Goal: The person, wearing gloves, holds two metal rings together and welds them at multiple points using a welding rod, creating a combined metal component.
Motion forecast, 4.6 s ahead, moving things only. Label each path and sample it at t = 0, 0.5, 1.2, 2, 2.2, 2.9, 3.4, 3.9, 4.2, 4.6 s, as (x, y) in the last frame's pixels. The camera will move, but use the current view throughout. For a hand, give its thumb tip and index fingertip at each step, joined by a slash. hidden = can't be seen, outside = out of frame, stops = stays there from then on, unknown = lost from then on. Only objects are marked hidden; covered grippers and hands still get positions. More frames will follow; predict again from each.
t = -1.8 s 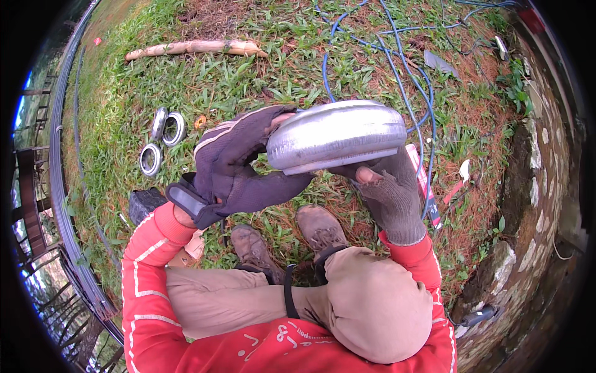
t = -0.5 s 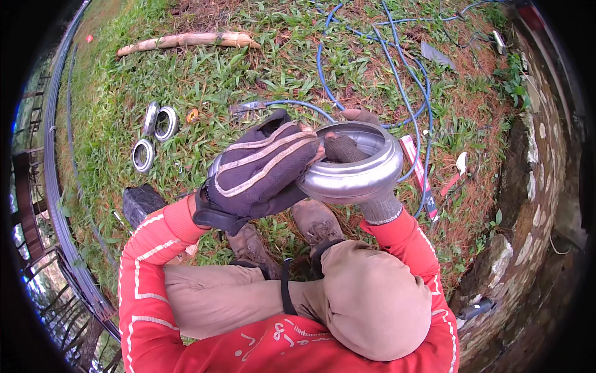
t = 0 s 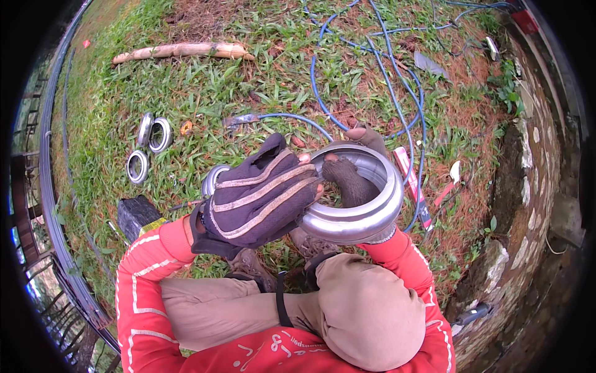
silver two-piece metal ring: (348, 192) (350, 191) (335, 167) (233, 106) (230, 112) stops
welding electrode holder with rod: hidden hidden hidden (352, 192) (356, 193) (310, 151) (297, 145) (296, 145) (297, 145) (301, 144)
left hand: (296, 199)/(315, 189) (289, 210)/(319, 189) (294, 191)/(306, 146) (228, 129)/(218, 107) (226, 133)/(218, 112) (225, 135)/(215, 116) stops
right hand: (325, 159)/(347, 135) (327, 157)/(349, 146) (312, 170)/(336, 136) (364, 220)/(376, 197) (367, 226)/(382, 205) (325, 185)/(332, 158) (310, 179)/(317, 150) (311, 179)/(318, 150) (312, 180)/(319, 150) (315, 182)/(324, 155)

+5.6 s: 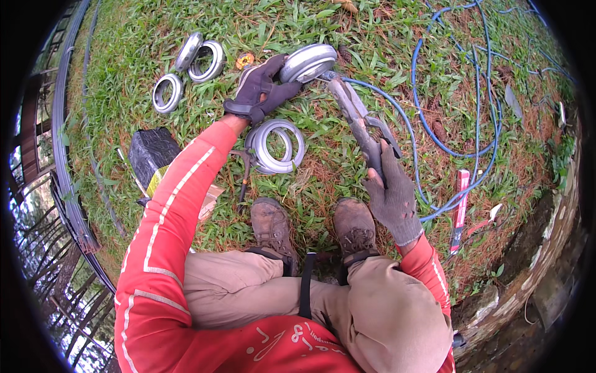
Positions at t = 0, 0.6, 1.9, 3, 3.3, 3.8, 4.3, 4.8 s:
welding electrode holder with rod: (361, 126) (359, 126) (360, 127) (362, 127) (360, 127) (359, 127) (356, 126) (423, 165)
right hand: (370, 174)/(385, 141) (369, 174)/(385, 140) (370, 176)/(385, 146) (371, 175)/(387, 143) (371, 175)/(385, 145) (369, 174)/(383, 145) (369, 174)/(383, 145) (412, 204)/(432, 185)

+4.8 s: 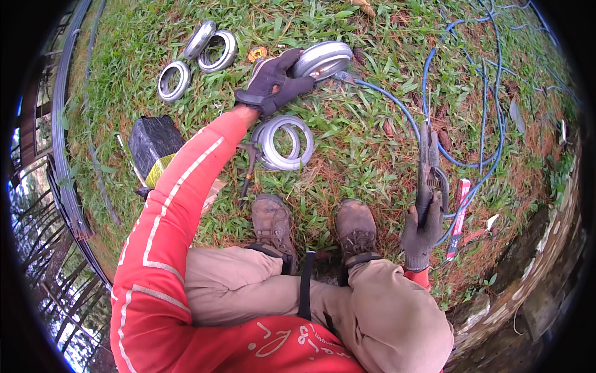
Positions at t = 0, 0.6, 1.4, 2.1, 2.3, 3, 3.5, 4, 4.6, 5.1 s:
silver two-piece metal ring: (322, 62) (333, 62) (470, 245) hidden hidden outside hidden hidden (492, 356) (526, 338)
welding electrode holder with rod: (427, 172) (411, 173) (426, 314) stops
left hand: (313, 83)/(308, 57) (320, 76)/(316, 42) (445, 103)/(477, 86) unknown

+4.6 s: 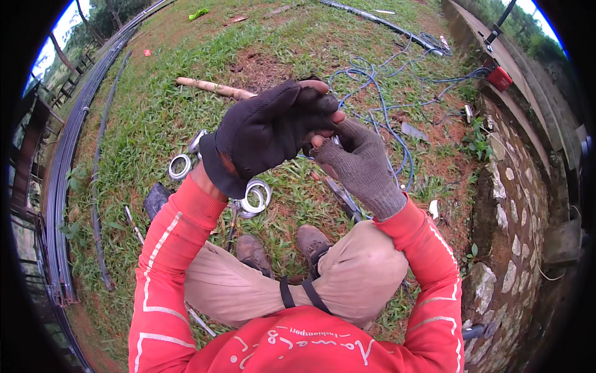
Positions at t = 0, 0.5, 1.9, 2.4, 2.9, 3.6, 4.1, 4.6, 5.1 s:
silver two-piece metal ring: (333, 140) (332, 122) (332, 132) (306, 150) (314, 155) (332, 139) (316, 145) (306, 140) (302, 144)
left hand: (280, 84)/(324, 83) (259, 89)/(303, 83) (282, 139)/(262, 72) (316, 189)/(306, 101) (327, 194)/(310, 104) (282, 202)/(291, 134) (322, 183)/(312, 100) (318, 175)/(307, 102) (314, 182)/(304, 100)
right hand: (314, 142)/(317, 128) (312, 157)/(309, 142) (353, 140)/(351, 101) (313, 154)/(323, 118) (327, 146)/(333, 115) (376, 116)/(355, 103) (336, 122)/(326, 113) (319, 139)/(321, 113) (324, 137)/(323, 114)

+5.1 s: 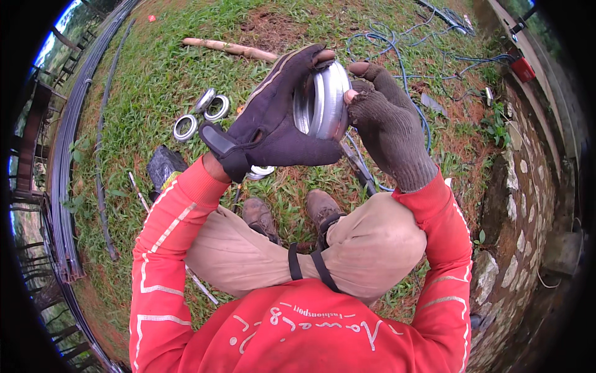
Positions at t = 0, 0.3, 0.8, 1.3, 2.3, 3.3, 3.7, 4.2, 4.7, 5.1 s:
silver two-piece metal ring: (322, 101) (323, 101) (331, 93) (308, 85) (312, 86) (300, 115) (292, 146) (301, 137) (301, 140) (305, 136)
left hand: (333, 145)/(327, 51) (330, 146)/(327, 52) (330, 130)/(344, 59) (248, 84)/(247, 20) (288, 112)/(281, 62) (291, 104)/(290, 68) (290, 127)/(294, 111) (280, 103)/(303, 94) (284, 109)/(304, 101) (287, 110)/(307, 94)
right hand: (349, 94)/(347, 69) (351, 97)/(350, 68) (319, 120)/(353, 73) (346, 121)/(369, 63) (350, 105)/(351, 70) (341, 106)/(352, 72) (322, 124)/(331, 93) (334, 120)/(334, 95) (331, 126)/(330, 104) (335, 118)/(323, 105)

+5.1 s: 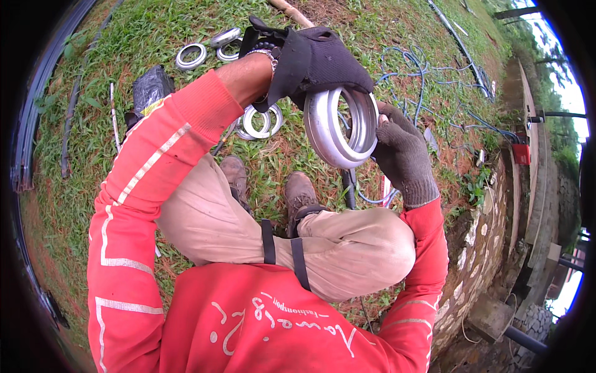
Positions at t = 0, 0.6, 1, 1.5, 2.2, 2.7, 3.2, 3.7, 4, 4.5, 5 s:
silver two-piece metal ring: (341, 125) (346, 128) (335, 133) (323, 122) (289, 89) stops
welding electrode holder with rod: (348, 184) (348, 184) (348, 184) (348, 184) (335, 169) (353, 171) (333, 141) (327, 136) (331, 139) (316, 128) (317, 126)
left hand: (338, 92)/(366, 88) (333, 99)/(373, 91) (341, 111)/(372, 104) (328, 101)/(347, 94) (280, 83)/(293, 74) (292, 75)/(293, 82) (287, 77)/(289, 78) stops
right hand: (380, 124)/(368, 104) (387, 125)/(379, 105) (379, 121)/(376, 106) (382, 116)/(372, 105) (338, 194)/(356, 180) (361, 182)/(381, 173) (343, 154)/(353, 141) (335, 148)/(345, 135) (337, 151)/(348, 138) (330, 144)/(339, 126) (329, 142)/(339, 125)

